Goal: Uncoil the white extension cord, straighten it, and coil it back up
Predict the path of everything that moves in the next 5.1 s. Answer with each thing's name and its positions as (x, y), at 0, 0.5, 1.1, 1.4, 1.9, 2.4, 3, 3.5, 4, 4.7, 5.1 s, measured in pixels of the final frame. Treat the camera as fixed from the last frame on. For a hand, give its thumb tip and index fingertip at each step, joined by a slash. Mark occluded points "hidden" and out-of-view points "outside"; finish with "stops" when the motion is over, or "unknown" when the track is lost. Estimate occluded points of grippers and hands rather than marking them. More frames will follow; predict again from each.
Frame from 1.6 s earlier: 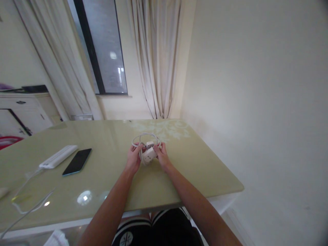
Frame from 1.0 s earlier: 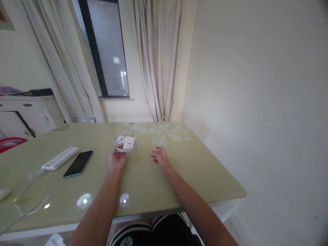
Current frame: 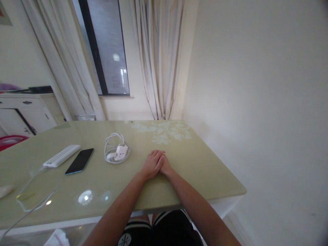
white extension cord: (118, 151) (118, 151) (127, 147) (151, 154) (148, 152) (152, 157) (155, 160) (154, 161) (160, 156) (154, 151) (155, 151)
left hand: (163, 158)/(167, 153) (152, 152)/(153, 146) (134, 148)/(127, 146) (154, 157)/(151, 151) (150, 154)/(146, 148) (144, 152)/(153, 151) (155, 154)/(157, 153) (155, 153)/(154, 156) (154, 154)/(152, 156) (160, 158)/(154, 158) (149, 154)/(149, 153)
right hand: (150, 159)/(151, 158) (149, 156)/(148, 154) (150, 153)/(151, 151) (152, 150)/(152, 152) (154, 147)/(152, 149) (157, 147)/(153, 148) (156, 149)/(152, 154) (155, 150)/(152, 154) (161, 146)/(155, 149) (157, 145)/(156, 143) (159, 145)/(157, 142)

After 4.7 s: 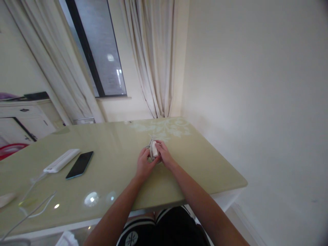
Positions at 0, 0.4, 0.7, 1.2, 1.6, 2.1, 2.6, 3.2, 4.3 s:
white extension cord: (153, 150) (154, 149) (154, 150) (153, 149) (153, 150) (151, 151) (147, 151) (152, 149) (155, 143)
left hand: (160, 156)/(154, 157) (148, 153)/(149, 152) (149, 155)/(149, 151) (144, 148)/(141, 145) (151, 152)/(149, 145) (147, 148)/(144, 142) (126, 149)/(129, 147) (136, 151)/(138, 149) (144, 147)/(143, 147)
right hand: (156, 143)/(155, 142) (158, 143)/(156, 141) (158, 142)/(156, 143) (160, 142)/(157, 141) (157, 143)/(154, 143) (153, 147)/(151, 145) (149, 152)/(148, 151) (164, 140)/(164, 144) (186, 134)/(185, 137)

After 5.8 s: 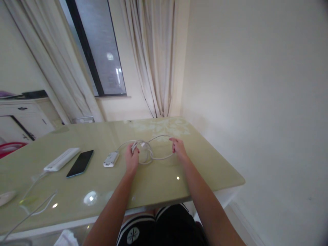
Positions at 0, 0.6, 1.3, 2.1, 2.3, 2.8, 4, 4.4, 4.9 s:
left hand: (137, 147)/(137, 144) (142, 146)/(144, 146) (132, 143)/(135, 146) (138, 145)/(137, 144) (141, 144)/(141, 144) (157, 148)/(158, 153) (145, 148)/(147, 142) (151, 150)/(154, 145) (153, 149)/(155, 146)
right hand: (171, 138)/(170, 140) (182, 135)/(181, 137) (180, 134)/(181, 135) (152, 149)/(153, 152) (156, 146)/(158, 150) (159, 144)/(163, 146) (162, 141)/(161, 144) (157, 144)/(159, 146) (161, 141)/(159, 142)

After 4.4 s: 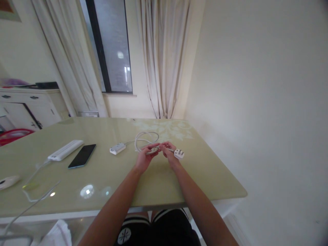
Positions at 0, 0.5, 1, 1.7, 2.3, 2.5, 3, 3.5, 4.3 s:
white extension cord: (150, 145) (146, 143) (148, 145) (153, 145) (165, 138) (173, 131) (174, 156) (161, 153) (154, 155)
left hand: (153, 150)/(156, 145) (155, 150)/(157, 147) (161, 158)/(161, 153) (163, 156)/(160, 153) (154, 153)/(156, 146) (158, 156)/(157, 148) (157, 150)/(151, 141) (153, 153)/(152, 153) (145, 143)/(144, 138)
right hand: (160, 145)/(161, 147) (163, 142)/(162, 144) (161, 145)/(159, 143) (169, 142)/(168, 142) (186, 127)/(190, 126) (196, 107)/(200, 106) (182, 117)/(183, 117) (171, 143)/(171, 141) (166, 145)/(166, 141)

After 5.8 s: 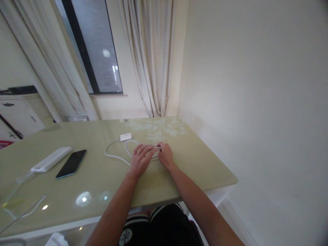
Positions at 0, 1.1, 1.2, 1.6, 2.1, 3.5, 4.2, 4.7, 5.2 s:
white extension cord: (139, 144) (147, 155) (148, 155) (147, 154) (148, 155) (147, 148) (147, 149) (149, 159) (150, 160)
left hand: (152, 153)/(158, 150) (106, 153)/(108, 154) (106, 152)/(108, 153) (111, 146)/(118, 147) unknown
right hand: (160, 150)/(156, 148) (182, 139)/(185, 138) (181, 138)/(185, 138) (162, 147)/(164, 147) (163, 141)/(158, 149) (154, 153)/(149, 145) (154, 148)/(154, 141) (165, 140)/(168, 138) (160, 186)/(159, 190)

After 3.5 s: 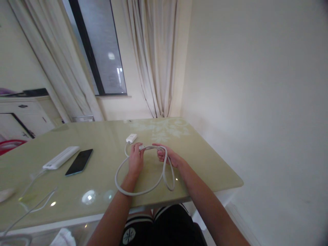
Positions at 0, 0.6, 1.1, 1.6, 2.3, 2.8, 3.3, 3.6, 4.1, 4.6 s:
white extension cord: (151, 149) (151, 149) (153, 160) (154, 161) (166, 125) (164, 127) (143, 76) (138, 68) (141, 94) (145, 128)
left hand: (143, 148)/(143, 144) (148, 149)/(142, 146) (156, 161)/(152, 157) (150, 153)/(150, 155) (133, 136)/(137, 134) (129, 143)/(129, 145) (80, 98)/(83, 97) (91, 69)/(102, 77) (97, 90)/(99, 96) unknown
right hand: (158, 153)/(153, 146) (157, 149)/(158, 142) (169, 140)/(171, 138) (164, 187)/(163, 190) (229, 122)/(237, 119) (261, 96)/(276, 95) (210, 97)/(216, 97) (179, 95)/(184, 98) (174, 119)/(177, 122) (195, 124)/(203, 126)

